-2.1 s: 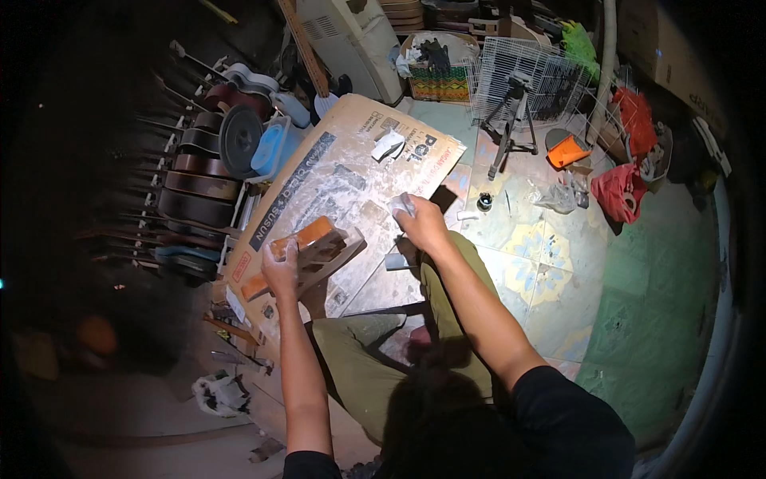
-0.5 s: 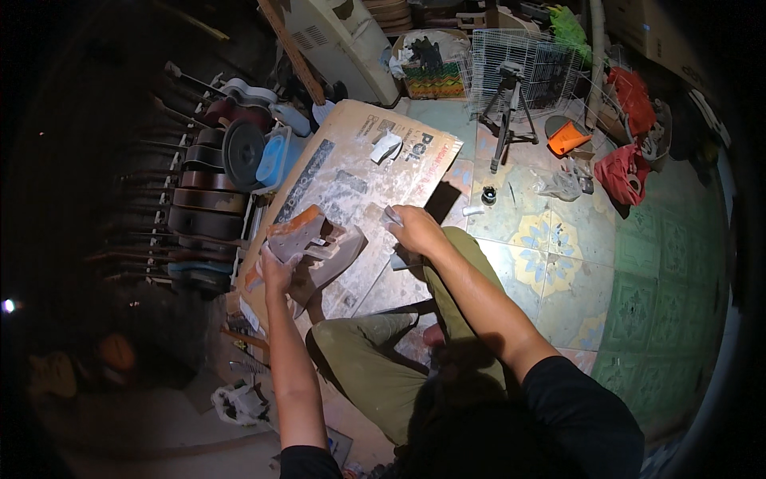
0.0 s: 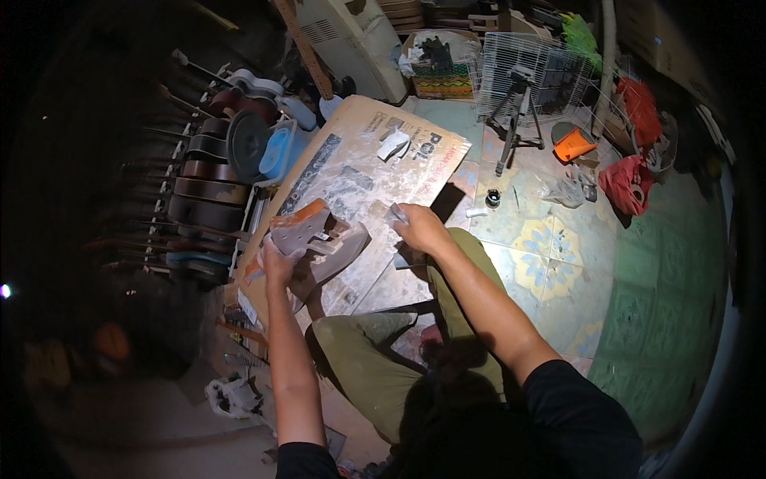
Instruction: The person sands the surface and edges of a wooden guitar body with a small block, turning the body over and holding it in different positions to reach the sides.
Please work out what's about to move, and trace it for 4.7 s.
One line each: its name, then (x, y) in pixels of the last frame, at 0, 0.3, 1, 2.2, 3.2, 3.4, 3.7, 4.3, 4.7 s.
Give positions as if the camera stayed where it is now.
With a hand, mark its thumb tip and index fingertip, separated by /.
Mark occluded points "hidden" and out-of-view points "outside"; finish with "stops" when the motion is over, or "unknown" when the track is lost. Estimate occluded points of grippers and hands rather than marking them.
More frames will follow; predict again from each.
left hand: (301, 252)/(275, 233) (307, 251)/(278, 232) (308, 252)/(278, 234) (310, 249)/(280, 234) (312, 240)/(281, 231) (305, 233)/(281, 231) (297, 231)/(281, 231) (308, 234)/(282, 233) (312, 238)/(283, 233)

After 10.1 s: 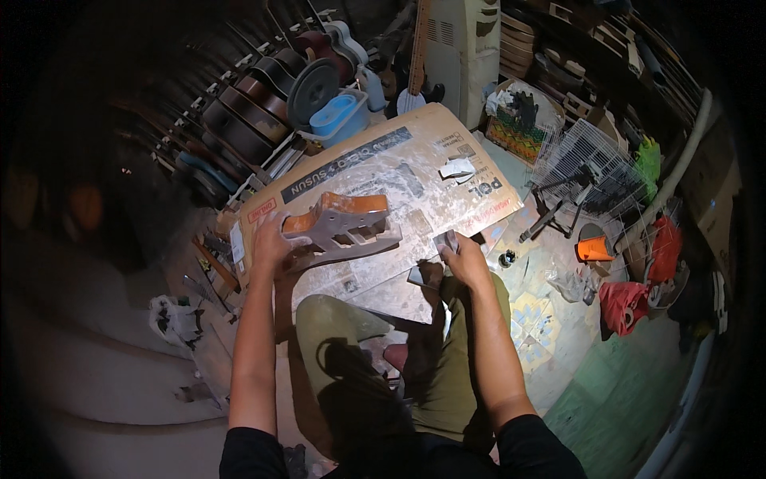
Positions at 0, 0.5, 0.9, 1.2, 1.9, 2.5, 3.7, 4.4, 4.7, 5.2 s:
wooden guitar body: (336, 230) (319, 235) (309, 233) (307, 236) (304, 247) (304, 247) (305, 248) (303, 248) (314, 238) (319, 235)
left hand: (306, 243)/(285, 215) (290, 240)/(264, 220) (285, 223)/(260, 206) (286, 220)/(258, 203) (277, 225)/(249, 227) (276, 226)/(249, 227) (277, 225)/(248, 230) (274, 232)/(248, 230) (285, 237)/(265, 216) (291, 237)/(274, 213)

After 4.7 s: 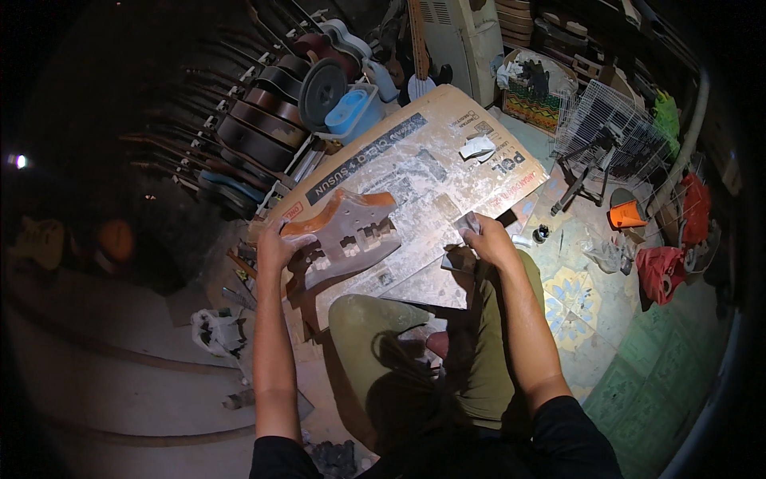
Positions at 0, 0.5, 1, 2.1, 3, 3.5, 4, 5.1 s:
wooden guitar body: (340, 236) (345, 232) (341, 240) (374, 202) (373, 253) (347, 219) (354, 211) (348, 215)
small sandpaper block: (468, 224) (465, 224) (465, 224) (469, 221) (417, 238) (405, 219) (385, 195) (372, 193)
left hand: (311, 239)/(289, 221) (317, 238)/(297, 217) (316, 251)/(291, 230) (366, 207)/(339, 206) (382, 254)/(350, 230) (341, 205)/(339, 192) (351, 195)/(345, 187) (340, 204)/(333, 200)
right hand: (462, 232)/(466, 223) (460, 233)/(464, 223) (460, 232)/(463, 222) (467, 221)/(469, 225) (410, 236)/(410, 239) (397, 218)/(396, 221) (379, 195)/(383, 195) (366, 194)/(375, 195)

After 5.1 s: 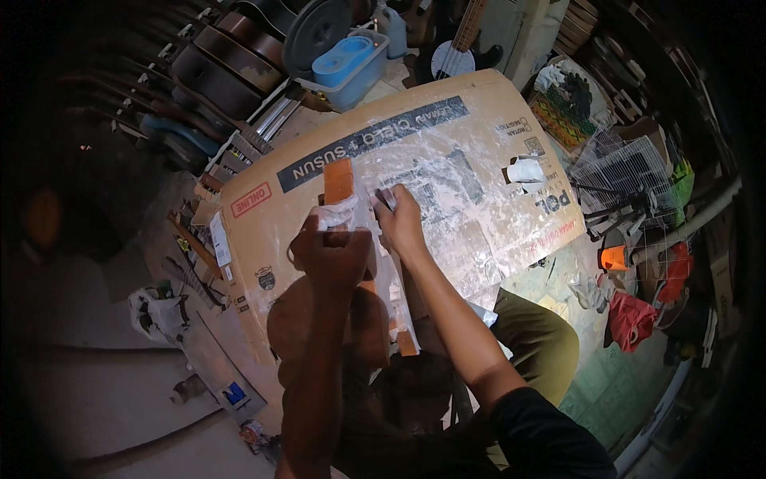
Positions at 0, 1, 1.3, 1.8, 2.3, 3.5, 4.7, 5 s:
small sandpaper block: (384, 198) (389, 186) (388, 193) (409, 200) (384, 200) (378, 181) (387, 193) (410, 211)
left hand: (353, 230)/(341, 220) (378, 226)/(367, 216) (373, 228)/(361, 229) (354, 229)/(333, 211) (351, 233)/(332, 217) (357, 229)/(338, 223) (356, 228)/(338, 211) (353, 222)/(341, 199)
right hand: (376, 197)/(388, 200) (380, 194)/(392, 195) (380, 198)/(394, 199) (397, 203)/(404, 204) (374, 196)/(387, 199) (373, 191)/(385, 192) (387, 201)/(384, 193) (409, 227)/(406, 216)

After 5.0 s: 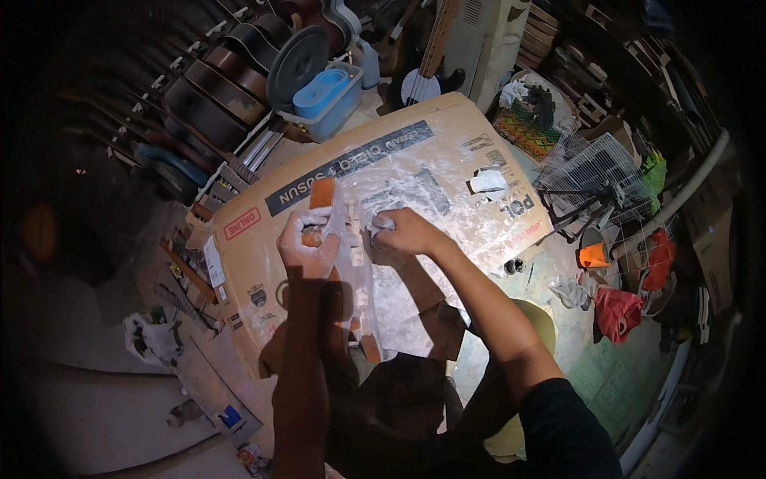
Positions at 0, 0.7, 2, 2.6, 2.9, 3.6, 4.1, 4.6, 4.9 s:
wooden guitar body: (342, 263) (352, 254) (361, 251) stops
small sandpaper block: (382, 224) (466, 249) (476, 246) (470, 248) (474, 244) (481, 243) stops
left hand: (331, 232)/(320, 214) (351, 225)/(332, 193) (381, 233)/(357, 212) (344, 303)/(316, 283) (298, 318)/(274, 314) (415, 289)/(398, 252) (404, 312)/(398, 284) (406, 316)/(397, 291) (410, 318)/(398, 292)
right hand: (381, 237)/(379, 230) (464, 257)/(466, 250) (477, 256)/(477, 250) (469, 259)/(472, 250) (472, 258)/(474, 246) (481, 255)/(483, 248) stops

